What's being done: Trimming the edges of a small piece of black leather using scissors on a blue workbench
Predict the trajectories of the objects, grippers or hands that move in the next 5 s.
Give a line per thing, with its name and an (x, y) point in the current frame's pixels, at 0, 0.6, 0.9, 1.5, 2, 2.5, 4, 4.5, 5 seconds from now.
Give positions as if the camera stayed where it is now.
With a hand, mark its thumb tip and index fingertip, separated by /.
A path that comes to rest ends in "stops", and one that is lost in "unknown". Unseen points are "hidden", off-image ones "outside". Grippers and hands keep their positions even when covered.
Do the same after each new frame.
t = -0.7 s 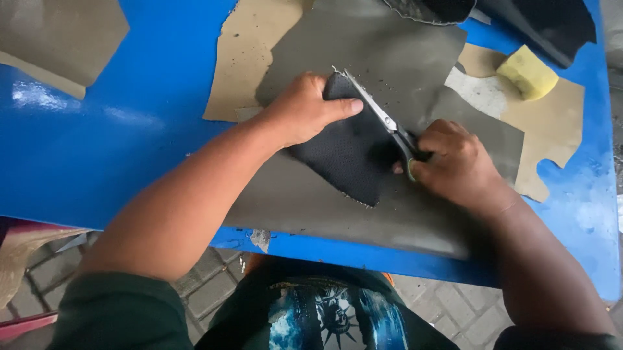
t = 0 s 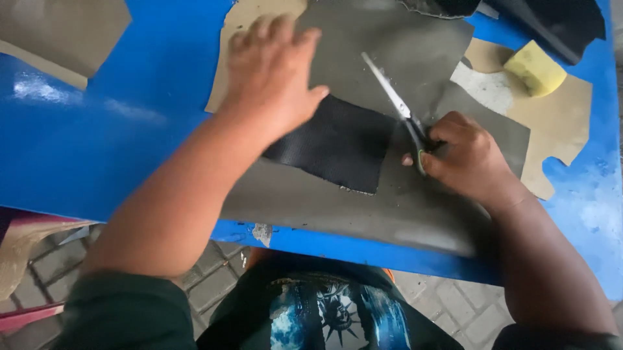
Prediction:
small black leather piece: (336, 144) (322, 145) (331, 149) (332, 152) (329, 144) (332, 143) (330, 151) (334, 140) (335, 149)
black-handled scissors: (406, 117) (411, 118) (398, 126) (395, 126) (395, 128) (396, 128) (403, 121) (400, 127) (397, 127)
left hand: (324, 89)/(312, 29) (359, 103)/(363, 85) (373, 90)/(372, 87) (374, 98)/(375, 96) (368, 98)/(355, 96) (366, 85)/(359, 87) (368, 119)/(364, 79) (367, 78)/(357, 75) (372, 94)/(357, 102)
right hand: (410, 159)/(437, 155) (407, 164)/(426, 151) (398, 172)/(417, 153) (394, 169)/(413, 157) (393, 173)/(414, 156) (398, 173)/(417, 161) (408, 159)/(420, 159) (405, 168)/(420, 157) (397, 169)/(410, 161)

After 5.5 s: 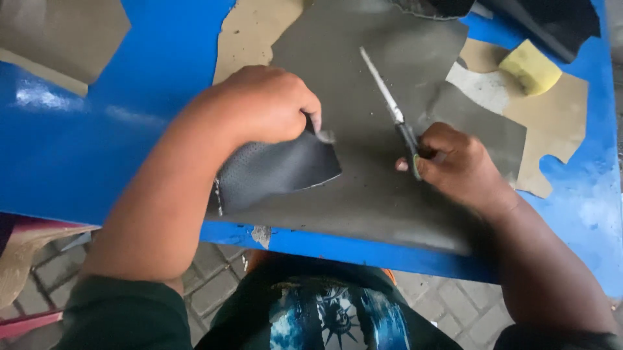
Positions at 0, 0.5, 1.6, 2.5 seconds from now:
small black leather piece: (277, 163) (332, 148) (352, 135) (346, 143)
left hand: (282, 114)/(318, 137) (343, 89)/(364, 62) (366, 98)/(350, 110) (377, 104)/(367, 115)
right hand: (400, 167)/(434, 165) (406, 160)/(435, 161) (394, 182)/(418, 169) (391, 171)/(406, 168)

